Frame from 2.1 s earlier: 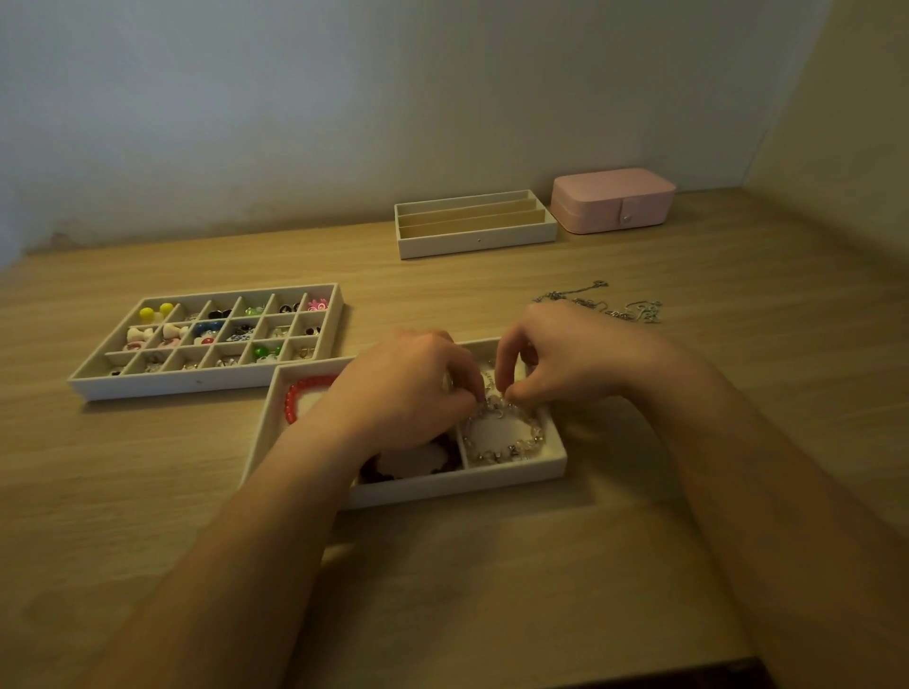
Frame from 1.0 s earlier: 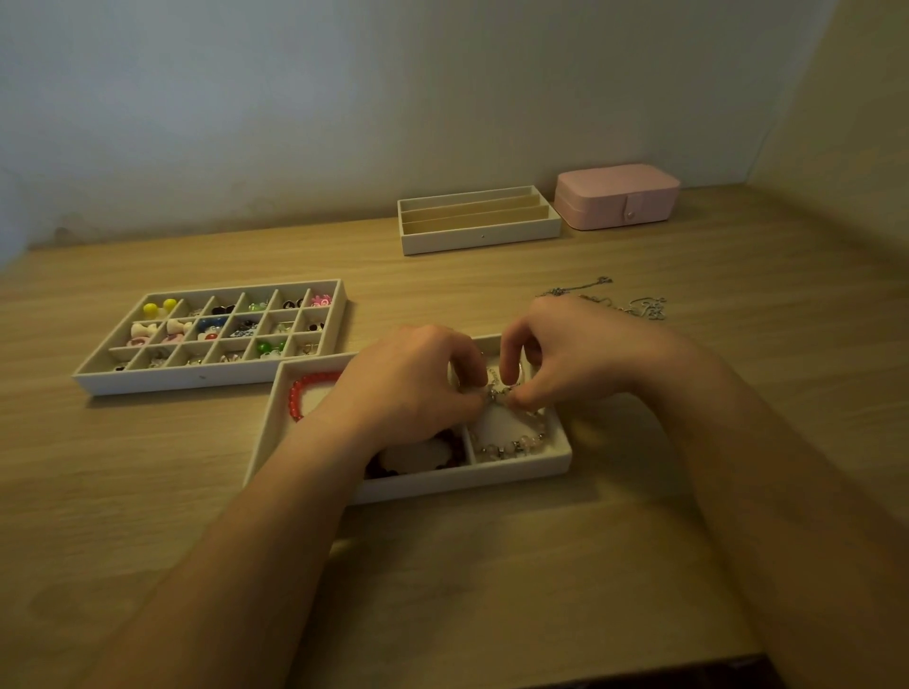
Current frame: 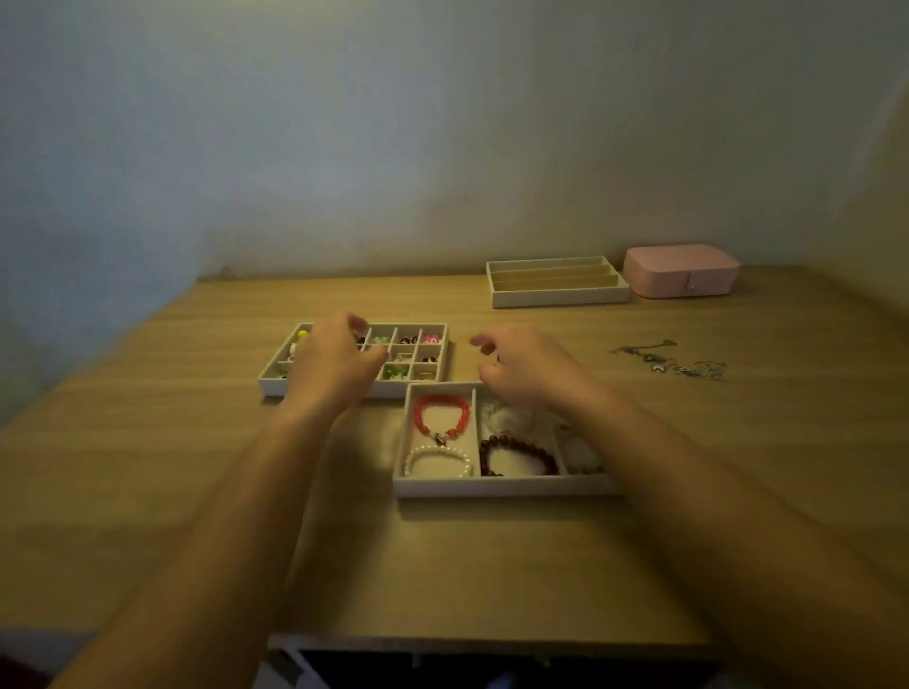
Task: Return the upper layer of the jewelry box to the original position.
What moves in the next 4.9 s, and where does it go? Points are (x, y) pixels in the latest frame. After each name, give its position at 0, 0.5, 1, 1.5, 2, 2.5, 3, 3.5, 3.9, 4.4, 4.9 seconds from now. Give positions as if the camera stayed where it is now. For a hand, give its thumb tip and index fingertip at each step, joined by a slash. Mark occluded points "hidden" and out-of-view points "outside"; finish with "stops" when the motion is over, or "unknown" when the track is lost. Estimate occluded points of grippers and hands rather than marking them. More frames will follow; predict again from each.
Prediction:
white grid tray of earrings: (381, 358) (350, 355) (432, 343) (498, 411) (512, 416) (446, 370) (392, 318) (383, 317) stops
white bracelet tray: (511, 440) (511, 440) (511, 440) (511, 440) (511, 440) (460, 425) (401, 361) (379, 358) stops
white three-slot tray: (555, 281) (555, 281) (555, 281) (555, 281) (555, 281) (555, 281) (555, 281) (555, 281) (549, 273) (572, 268) (531, 422)
left hand: (382, 346)/(364, 327) (303, 346)/(285, 359) (325, 352)/(335, 354) (392, 401)/(389, 408) (399, 416)/(401, 419) (413, 423)/(342, 349) (367, 352)/(297, 288) (541, 274)/(490, 255) (517, 279)/(487, 275) (528, 285)/(492, 275) (450, 429)/(438, 418)
right hand: (478, 362)/(464, 337) (426, 341)/(421, 345) (539, 330)/(529, 324) (602, 411)/(603, 378) (617, 403)/(619, 388) (524, 344)/(538, 353) (438, 324)/(489, 284) (584, 265)/(622, 258) (589, 265)/(618, 261) (640, 255)/(666, 251) (617, 387)/(629, 399)

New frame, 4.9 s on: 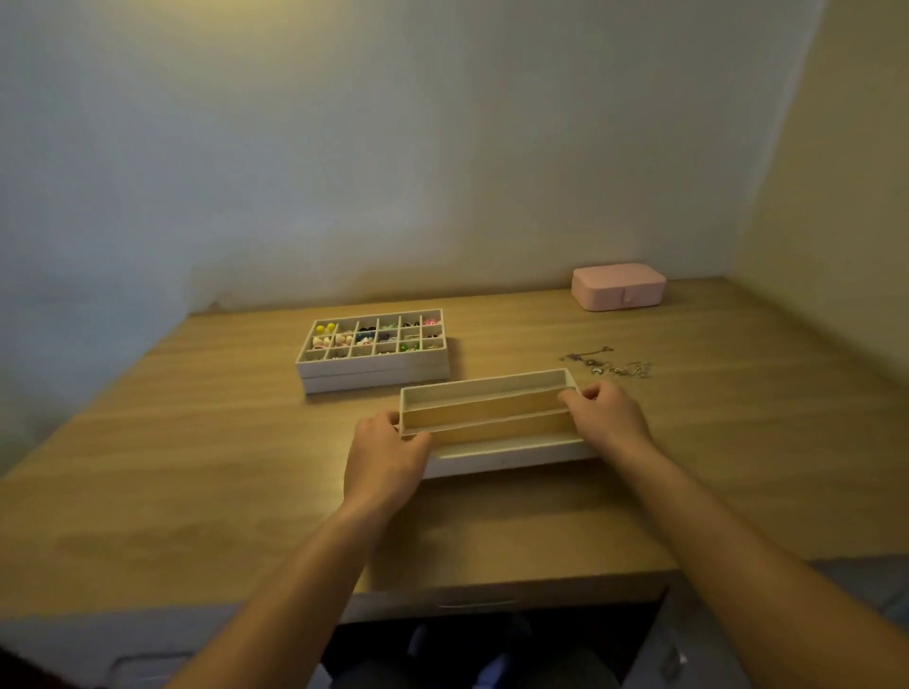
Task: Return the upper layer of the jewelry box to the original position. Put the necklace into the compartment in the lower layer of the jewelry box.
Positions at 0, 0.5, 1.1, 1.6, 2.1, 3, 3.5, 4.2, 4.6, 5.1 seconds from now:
white three-slot tray: (494, 422) (480, 448) stops
thin silver pendant necklace: (584, 354) (584, 354) (565, 359) (498, 321) (452, 372) (439, 387) (457, 364) (471, 380) (460, 350) (448, 349)
left hand: (428, 431)/(418, 423) (426, 384)/(417, 380) (527, 348)/(529, 347) (503, 310)/(497, 292) (446, 329)/(455, 325) (421, 323)/(433, 331) (403, 322)/(404, 344) (473, 358)/(476, 337) (403, 290)/(396, 315) (364, 298)/(368, 311)
right hand: (561, 389)/(573, 399) (591, 372)/(584, 371) (572, 349)/(570, 352) (511, 287)/(504, 286) (464, 319)/(458, 306) (457, 338)/(448, 352) (488, 320)/(496, 348) (460, 339)/(471, 342) (492, 342)/(496, 327) (486, 372)/(487, 346)

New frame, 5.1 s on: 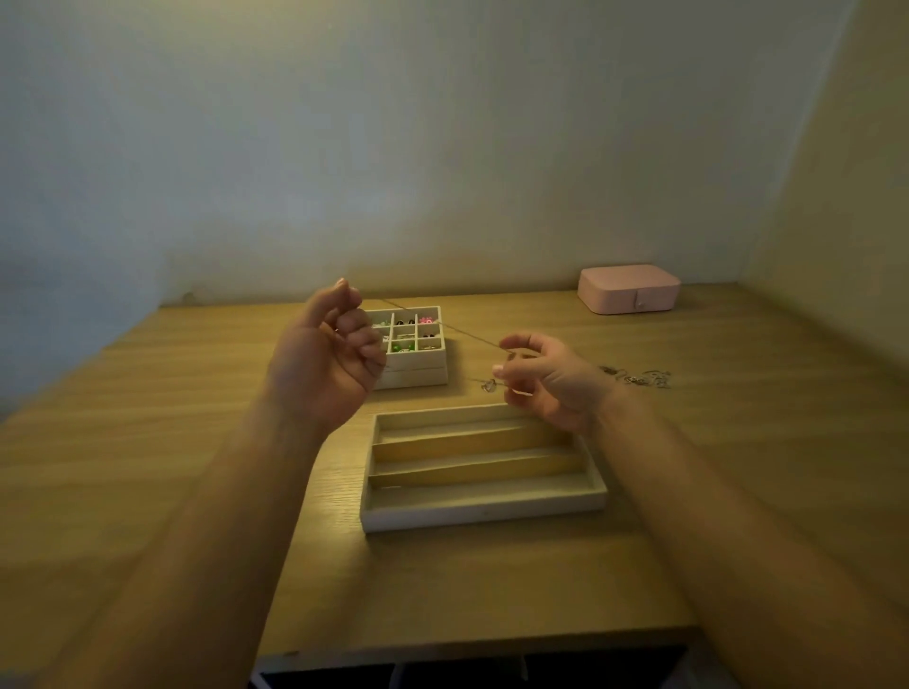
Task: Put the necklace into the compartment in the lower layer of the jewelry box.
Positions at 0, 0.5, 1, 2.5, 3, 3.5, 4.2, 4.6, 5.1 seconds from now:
thin silver pendant necklace: (447, 348) (435, 363) (431, 342) (461, 417) (458, 421) (452, 427) (472, 428) stops
left hand: (350, 284)/(355, 300) (343, 259)/(340, 283) (322, 271)/(322, 288) (371, 421)/(385, 389) (365, 413)/(376, 387) (413, 380)/(416, 358) (399, 411)/(413, 397) (382, 402)/(409, 415) (397, 422)/(414, 438)
right hand: (491, 377)/(492, 346) (485, 417)/(486, 423) (527, 387)/(513, 388) (546, 409)/(556, 413) (551, 414)/(559, 411) (555, 406)/(561, 400) (546, 416)/(556, 407) (549, 396)/(531, 413) (568, 403)/(544, 420)

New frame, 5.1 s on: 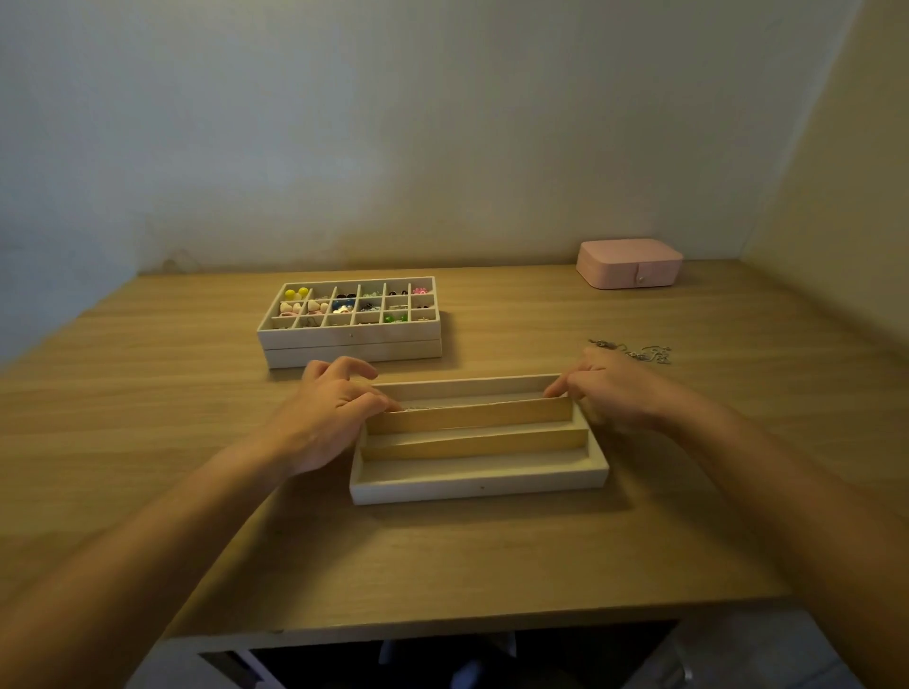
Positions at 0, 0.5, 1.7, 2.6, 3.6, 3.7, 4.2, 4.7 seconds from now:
silver necklace with crescent pendant: hidden hidden (596, 339) (509, 321) (450, 322) (459, 321) (459, 351) (446, 311)
left hand: (389, 393)/(407, 411) (394, 389)/(397, 403) (537, 302)/(540, 309) (502, 301)/(498, 280) (381, 289)/(379, 305) (409, 302)/(419, 309) (382, 286)/(389, 301) (326, 278)/(333, 289)
right hand: (568, 376)/(542, 393) (559, 370)/(538, 390) (593, 342)/(591, 340) (500, 281)/(500, 272) (530, 268)/(517, 264) (524, 272)/(505, 256) (510, 287)/(496, 295) (518, 289)/(501, 277)

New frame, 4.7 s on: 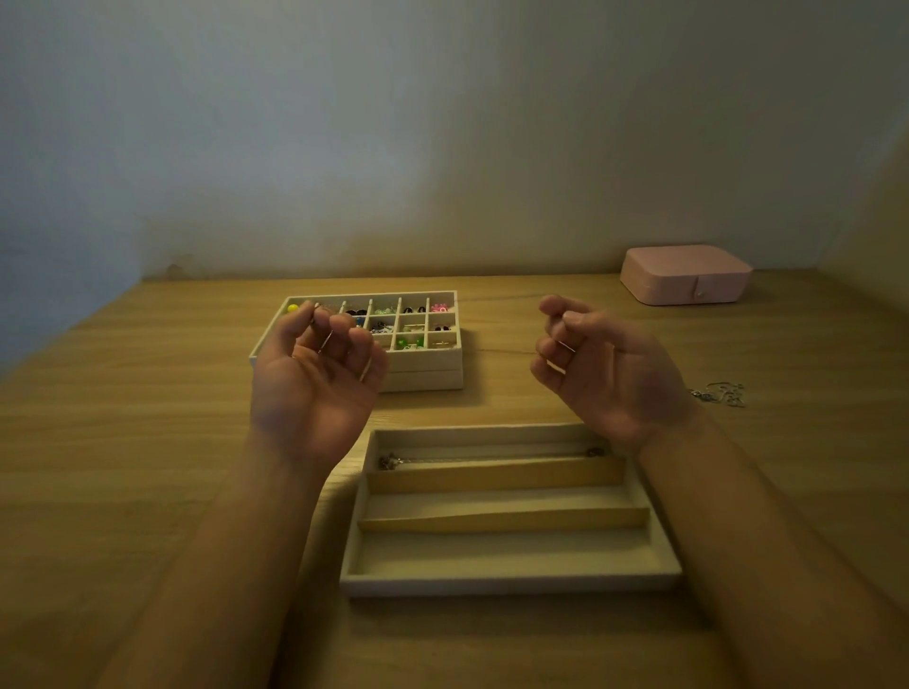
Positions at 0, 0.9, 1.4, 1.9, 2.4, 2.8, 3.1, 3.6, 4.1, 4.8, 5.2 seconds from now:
silver necklace with crescent pendant: (469, 348) (470, 333) (476, 413) (494, 457) (497, 477) (501, 493) (499, 496) stops
left hand: (321, 305)/(327, 320) (320, 305)/(337, 316) (342, 414)/(347, 415) (389, 446)/(386, 443) (408, 457)/(414, 451) (401, 483)/(411, 482) (388, 482)/(397, 487) (372, 488)/(420, 495) (364, 498)/(426, 497) (390, 520)/(392, 511) (367, 522)/(384, 516)
right hand: (560, 322)/(539, 306) (560, 340)/(554, 330) (608, 438)/(599, 432) (609, 482)/(613, 463) (616, 477)/(597, 466) (618, 443)/(592, 458) (646, 453)/(607, 469) (643, 468)/(605, 480) (639, 471)/(604, 483) (620, 513)/(603, 510) (639, 521)/(630, 519)

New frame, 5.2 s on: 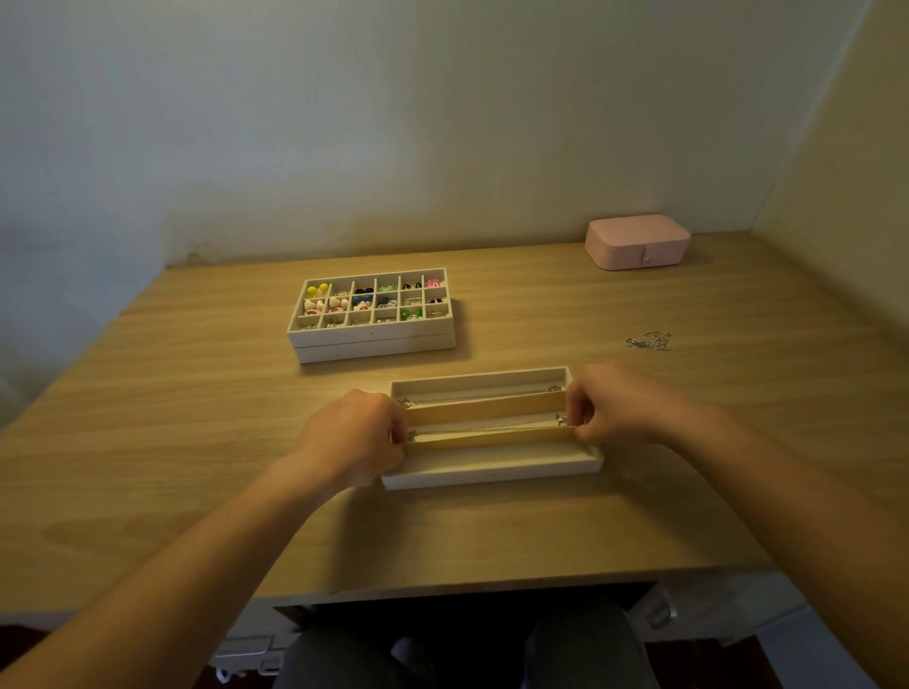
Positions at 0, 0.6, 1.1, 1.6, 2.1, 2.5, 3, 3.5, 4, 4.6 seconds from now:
silver chain necklace: (649, 341) (649, 341) (649, 341) (649, 341) (649, 341) (649, 338) (621, 299) (547, 315) (517, 321) (475, 320)
left hand: (394, 443)/(405, 438) (408, 449)/(424, 428) (400, 443)/(409, 435) (481, 389)/(463, 368) (603, 344)/(596, 339) (617, 352)/(609, 348) (595, 318)/(579, 292) (532, 280)/(531, 266) (451, 252)/(466, 268) (460, 283)/(460, 281)
right hand: (582, 431)/(576, 431) (572, 441)/(558, 420) (573, 432)/(579, 431) (590, 350)/(596, 357) (640, 346)/(639, 344) (647, 342)/(652, 355) (623, 268)/(608, 276) (520, 259)/(510, 261) (477, 269)/(472, 292) (484, 263)/(481, 294)

